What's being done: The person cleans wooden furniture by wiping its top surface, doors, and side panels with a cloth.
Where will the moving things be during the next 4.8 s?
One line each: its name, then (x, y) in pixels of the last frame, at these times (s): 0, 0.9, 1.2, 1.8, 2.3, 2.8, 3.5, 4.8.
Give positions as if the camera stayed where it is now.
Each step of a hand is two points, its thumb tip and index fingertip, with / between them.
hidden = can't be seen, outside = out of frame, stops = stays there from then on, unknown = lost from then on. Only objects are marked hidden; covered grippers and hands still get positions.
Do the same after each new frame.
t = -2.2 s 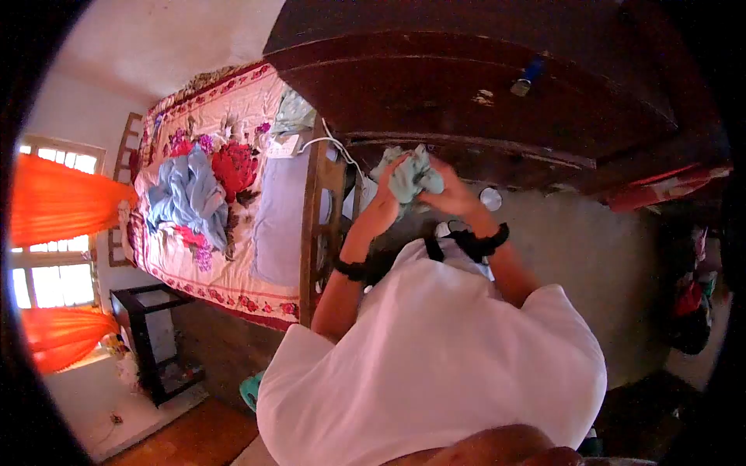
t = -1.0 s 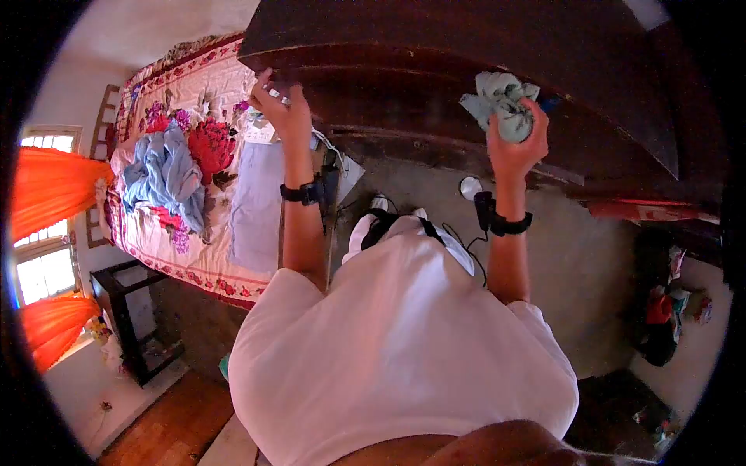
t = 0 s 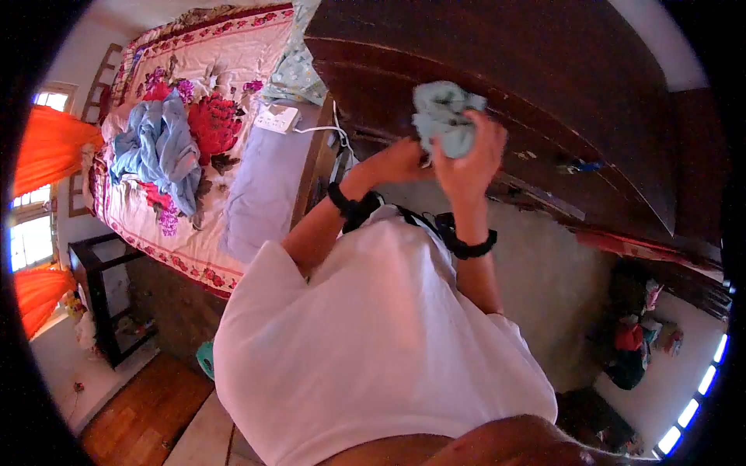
light green cleaning cloth: (445, 115) (452, 123) (371, 112) (423, 133) (423, 137) (460, 162) (506, 185) (525, 192)
left hand: (431, 171)/(443, 143) (436, 145)/(443, 132) (357, 128)/(352, 110) (390, 123)/(402, 131) (391, 130)/(392, 128) (432, 166)/(437, 153) (468, 197)/(477, 185) (507, 208)/(508, 198)
right hand: (439, 138)/(464, 113) (467, 138)/(476, 129) (387, 141)/(396, 131) (456, 173)/(458, 162) (446, 166)/(454, 157) (474, 171)/(480, 166) (505, 204)/(517, 187) (531, 218)/(532, 198)

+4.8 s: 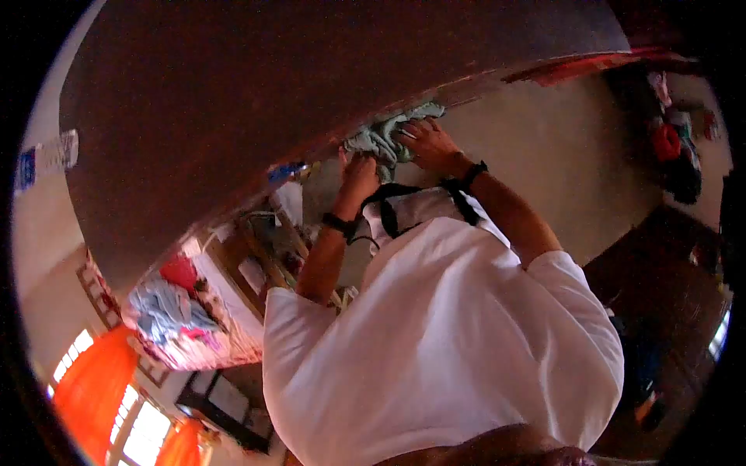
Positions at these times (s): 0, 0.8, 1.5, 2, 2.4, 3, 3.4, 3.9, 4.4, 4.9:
light green cleaning cloth: (386, 135) (477, 99) (485, 109) (575, 91) (599, 36) (568, 16) (580, 14) (583, 14) (550, 28) (577, 27)
left hand: (378, 171)/(374, 156) (465, 119)/(454, 109) (461, 113)/(464, 96) (575, 123)/(547, 103) outside outside (551, 30)/outside (597, 8)/outside (580, 34)/outside (557, 65)/outside
right hand: (417, 154)/(397, 136) (504, 105)/(498, 95) (521, 136)/(517, 120) (605, 74)/(597, 56) (621, 17)/(639, 3) unknown

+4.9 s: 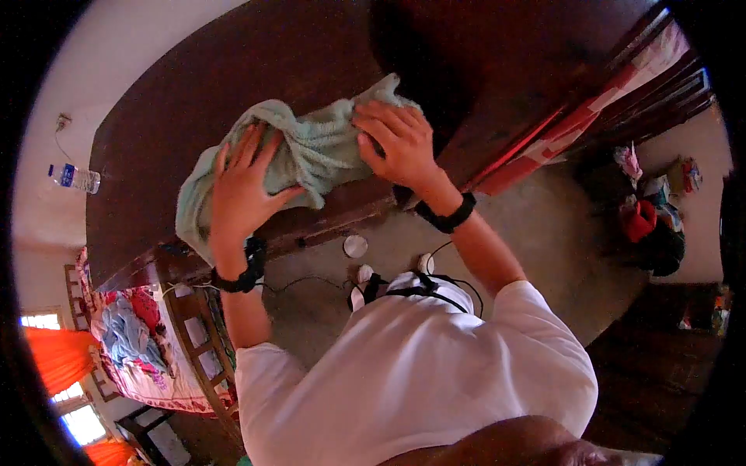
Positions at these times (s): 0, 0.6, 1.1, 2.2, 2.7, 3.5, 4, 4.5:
light green cleaning cloth: (298, 151) (399, 137) (483, 112) (491, 115) (457, 133) (471, 134) (528, 71) (500, 129)
left hand: (297, 187)/(278, 130) (418, 133)/(418, 112) (473, 95)/(466, 74) (442, 129)/(457, 147) (444, 144)/(434, 130) (454, 160)/(454, 135) (528, 119)/(542, 97) (494, 156)/(486, 143)
right hand: (362, 136)/(360, 121) (456, 184)/(451, 165) (532, 129)/(513, 112) (491, 116)/(492, 106) (468, 142)/(469, 130) (484, 145)/(484, 129) (522, 79)/(532, 59) (510, 121)/(511, 111)

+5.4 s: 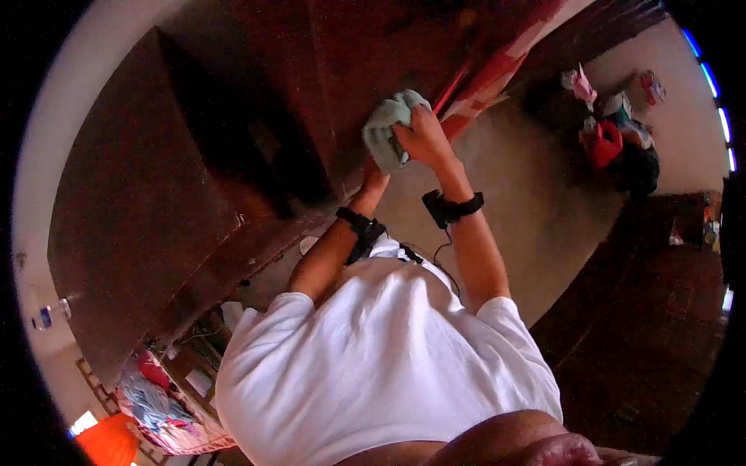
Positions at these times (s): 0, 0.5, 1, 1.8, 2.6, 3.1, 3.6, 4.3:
light green cleaning cloth: (390, 127) (389, 142) (406, 112) (425, 97) (436, 82) (438, 114) (455, 63) (494, 76)
left hand: (399, 145)/(397, 130) (373, 167)/(367, 148) (427, 124)/(431, 104) (443, 111)/(450, 91) (453, 109)/(457, 85) (443, 139)/(442, 116) (451, 93)/(448, 68) (475, 127)/(460, 101)
right hand: (392, 125)/(396, 112) (390, 142)/(396, 117) (447, 115)/(455, 98) (459, 112)/(458, 95) (481, 78)/(475, 65) (466, 93)/(458, 80) (491, 58)/(495, 40) (512, 48)/(520, 34)

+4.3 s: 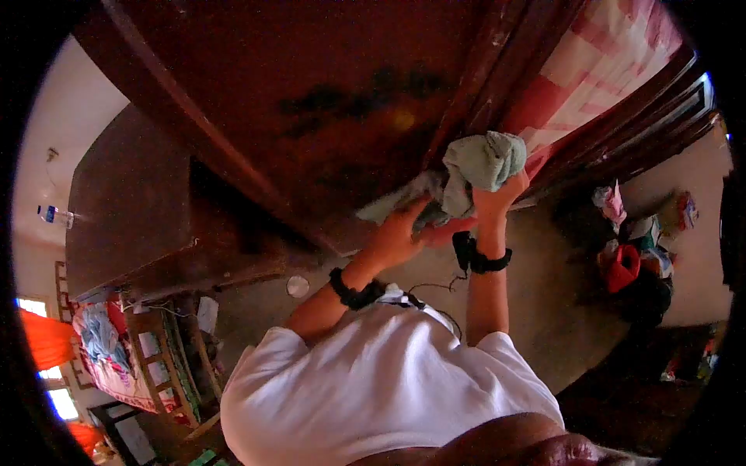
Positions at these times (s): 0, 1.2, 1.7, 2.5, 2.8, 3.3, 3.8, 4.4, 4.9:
light green cleaning cloth: (463, 175) (464, 210) (538, 224) (581, 149) (558, 168) (583, 149) (593, 151) (572, 167) (583, 161)
left hand: (435, 224)/(430, 194) (427, 249)/(429, 253) (522, 230)/(516, 220) (576, 189)/(575, 173) (560, 200)/(545, 189) (578, 153)/(564, 164) (593, 169)/(578, 139) (582, 170)/(575, 161) (598, 173)/(592, 161)
right hand: (482, 147)/(495, 131) (469, 204)/(471, 189) (553, 228)/(546, 221) (583, 151)/(595, 140) (557, 164)/(572, 154) (590, 138)/(600, 131) (591, 154)/(601, 142) (577, 169)/(576, 159) (584, 161)/(580, 155)

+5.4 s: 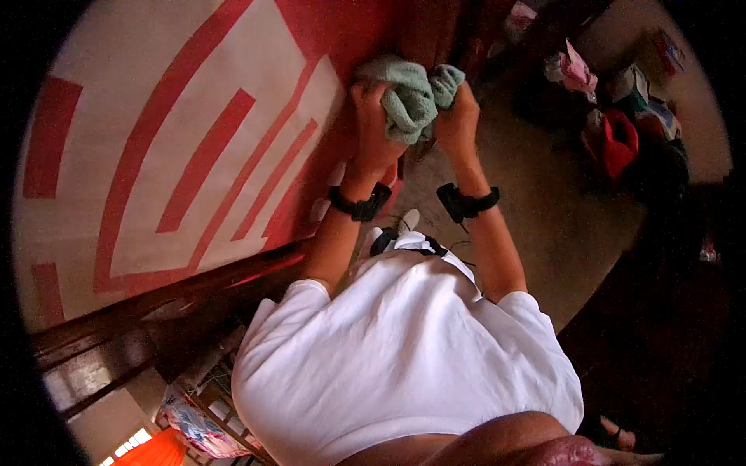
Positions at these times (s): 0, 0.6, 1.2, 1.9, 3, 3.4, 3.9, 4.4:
light green cleaning cloth: (407, 94) (419, 95) (429, 132) (422, 123) (430, 103) (435, 98) (438, 80) (447, 84)
left hand: (424, 118)/(396, 85) (415, 105)/(403, 90) (420, 167)/(414, 142) (428, 142)/(414, 129) (448, 113)/(432, 97) (428, 106)/(424, 93) (434, 97)/(431, 83) (447, 109)/(435, 87)
right hand: (434, 98)/(441, 72) (433, 95)/(444, 71) (461, 113)/(467, 94) (449, 94)/(452, 75) (456, 103)/(459, 62) (440, 123)/(441, 99) (443, 104)/(443, 71) (450, 98)/(457, 69)

